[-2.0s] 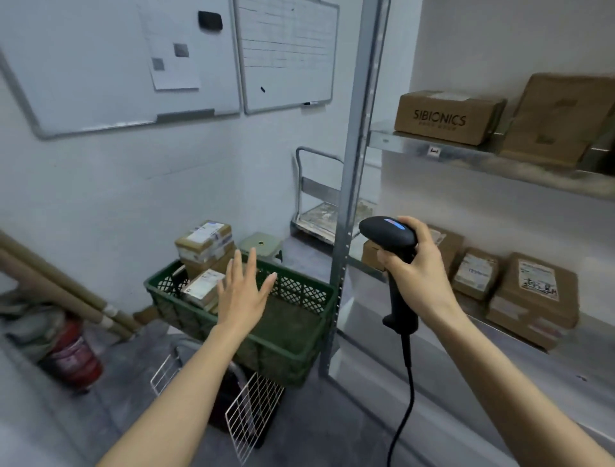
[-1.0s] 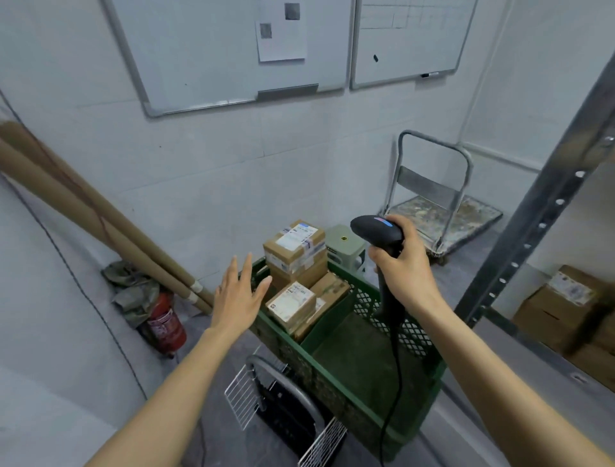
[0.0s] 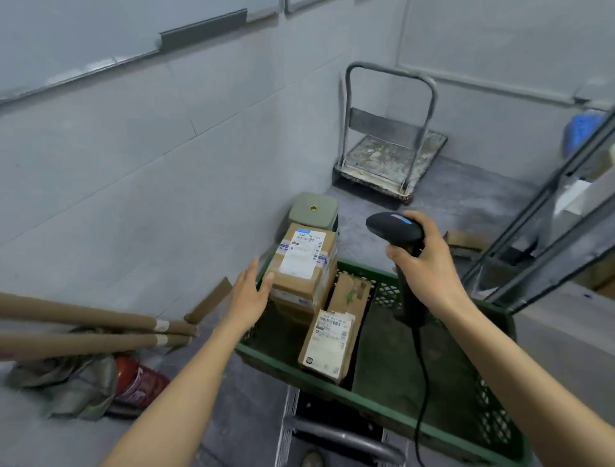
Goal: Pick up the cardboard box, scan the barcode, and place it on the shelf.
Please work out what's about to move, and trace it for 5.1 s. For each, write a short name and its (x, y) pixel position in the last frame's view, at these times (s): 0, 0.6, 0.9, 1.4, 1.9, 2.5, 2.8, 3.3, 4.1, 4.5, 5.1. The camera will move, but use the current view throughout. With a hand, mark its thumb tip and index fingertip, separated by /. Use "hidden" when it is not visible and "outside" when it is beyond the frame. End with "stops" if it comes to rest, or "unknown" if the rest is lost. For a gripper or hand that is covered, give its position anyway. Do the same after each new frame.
black barcode scanner: (406, 249) (390, 256) (387, 257) (392, 261) (390, 264) (391, 264) (411, 266) (552, 326) hidden hidden hidden
cardboard box with blue-printed tape and white label: (303, 262) (304, 262) (306, 263) (307, 262) (306, 259) (301, 255) (309, 247) (375, 250) outside outside outside
left hand: (272, 272)/(254, 256) (287, 267)/(279, 246) (286, 269)/(280, 245) (291, 267)/(282, 248) (295, 269)/(283, 247) (289, 268)/(277, 245) (294, 262)/(283, 236) (362, 273)/(346, 237) outside outside outside
right hand: (390, 245)/(399, 214) (373, 251)/(385, 222) (371, 253)/(383, 225) (376, 256)/(387, 228) (374, 260)/(386, 232) (375, 260)/(387, 232) (396, 261)/(409, 231) (521, 306)/(559, 272) unknown

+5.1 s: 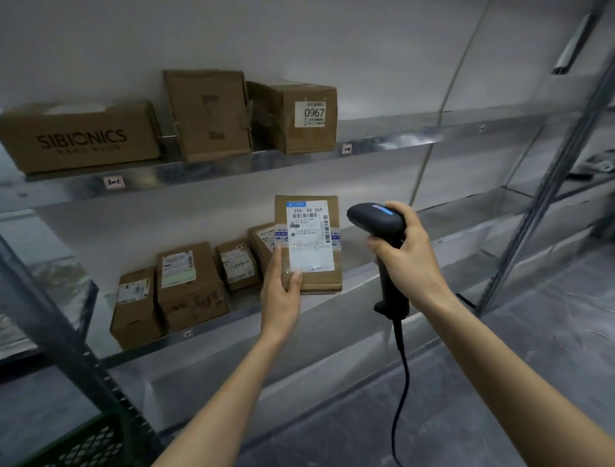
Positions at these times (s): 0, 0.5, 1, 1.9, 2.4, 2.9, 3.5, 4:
black barcode scanner: (387, 242) (457, 215) (513, 218) (490, 217) (501, 209) (510, 184) (496, 165) (466, 158)
cardboard box with blue-printed tape and white label: (308, 243) (364, 226) (403, 227) (395, 220) (403, 205) (424, 158) (408, 119) (387, 110)
left hand: (298, 268)/(278, 239) (357, 252)/(332, 228) (397, 257)/(371, 234) (388, 250)/(362, 225) (392, 234)/(369, 207) (412, 187)/(390, 159) (399, 146)/(379, 118) (380, 131)/(357, 105)
right hand: (371, 238)/(378, 204) (440, 215)/(448, 182) (493, 220)/(504, 183) (471, 216)/(476, 181) (474, 211)/(497, 174) (492, 183)/(500, 149) (480, 166)/(487, 136) (451, 159)/(459, 131)

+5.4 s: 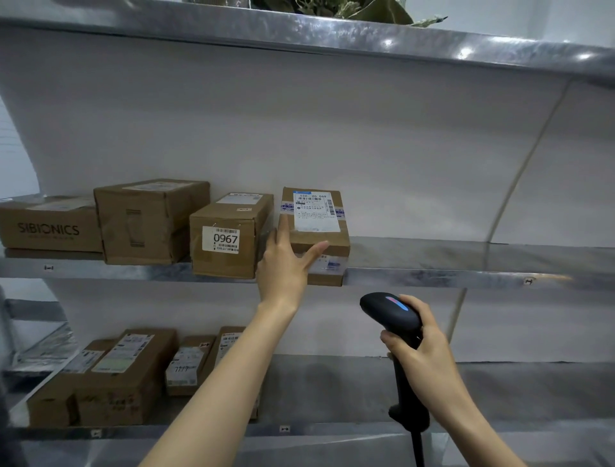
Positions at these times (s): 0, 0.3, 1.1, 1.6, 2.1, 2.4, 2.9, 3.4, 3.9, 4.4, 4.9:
black barcode scanner: (403, 337) (409, 337) (407, 342) (425, 349) (420, 350) (404, 365) (293, 430) outside outside outside outside
left hand: (326, 237)/(289, 208) (318, 220)/(276, 198) (333, 255)/(297, 221) (339, 257)/(311, 222) (338, 261)/(308, 224) (336, 284)/(303, 238) (187, 381)/(139, 324) outside outside outside outside
right hand: (384, 334)/(390, 300) (391, 338)/(397, 304) (388, 343)/(394, 308) (405, 351)/(412, 314) (399, 348)/(408, 312) (381, 362)/(390, 321) (272, 432)/(273, 381) outside outside outside outside

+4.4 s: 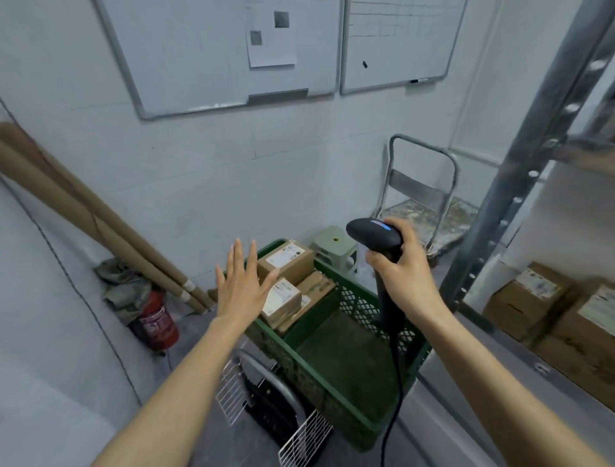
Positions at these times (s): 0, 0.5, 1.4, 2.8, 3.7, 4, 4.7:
black barcode scanner: (385, 255) (347, 236) (315, 259) (319, 273) (352, 277) (414, 335) hidden
small cardboard box with large white label: (280, 300) (280, 300) (281, 302) (288, 298) (324, 281) (368, 305) outside
left hand: (277, 269)/(251, 240) (260, 269)/(245, 251) (272, 305)/(276, 283) (284, 303)/(282, 285) (315, 291)/(315, 263) (355, 320)/(357, 285) outside
right hand: (370, 252)/(378, 222) (333, 233)/(341, 210) (306, 254)/(319, 238) (311, 269)/(322, 253) (345, 269)/(361, 248) (402, 319)/(429, 294) unknown

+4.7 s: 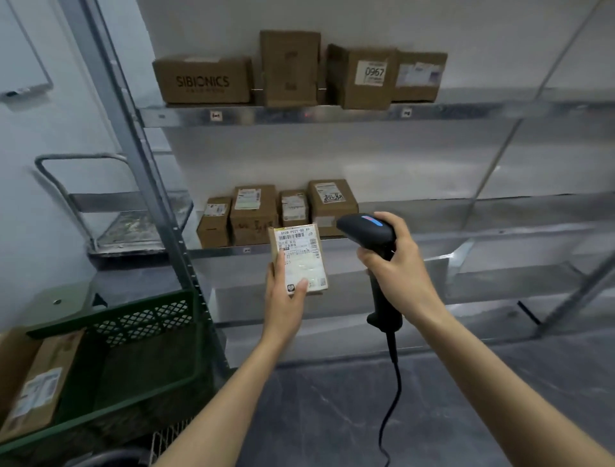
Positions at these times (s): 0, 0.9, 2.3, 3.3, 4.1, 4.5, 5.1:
black barcode scanner: (379, 253) (467, 171) (466, 165) (461, 169) (451, 183) stops
small cardboard box with large white label: (299, 259) (387, 187) (409, 176) (404, 178) (383, 213) (377, 212) (378, 210)
left hand: (304, 277)/(281, 246) (391, 200)/(376, 176) (415, 184)/(396, 168) (411, 188)/(394, 172) (386, 218)/(373, 205) (381, 215)/(366, 205) (382, 213)/(367, 201)
right hand: (362, 250)/(368, 215) (452, 169)/(464, 141) (454, 163)/(458, 141) (449, 165)/(453, 145) (442, 182)/(443, 164) stops

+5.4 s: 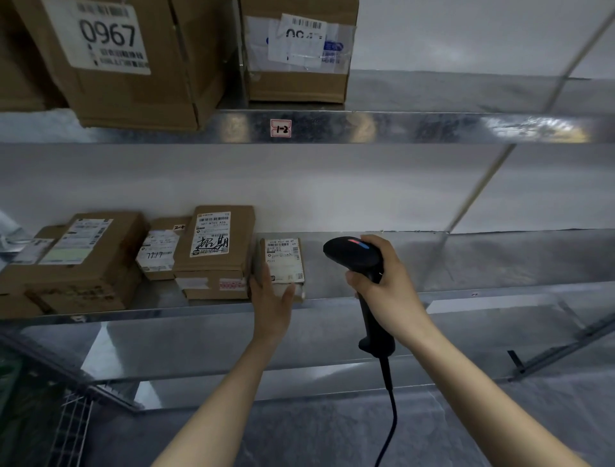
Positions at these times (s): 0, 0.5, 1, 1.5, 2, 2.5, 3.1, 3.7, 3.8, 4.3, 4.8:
black barcode scanner: (367, 275) (376, 281) (377, 272) (388, 271) (393, 283) (350, 312) outside outside outside outside outside
small cardboard box with large white label: (282, 267) (281, 262) (280, 246) (279, 240) (280, 241) (280, 241) (280, 241) (280, 241) hidden hidden hidden
left hand: (291, 282)/(264, 259) (301, 285)/(268, 267) (300, 261)/(268, 251) (298, 252)/(264, 243) (301, 262)/(263, 253) (259, 307)/(210, 279) outside outside outside unknown
right hand: (350, 273)/(356, 238) (360, 278)/(364, 245) (363, 272)/(367, 242) (371, 269)/(376, 239) (376, 283)/(380, 244) (327, 313)/(331, 264) outside unknown

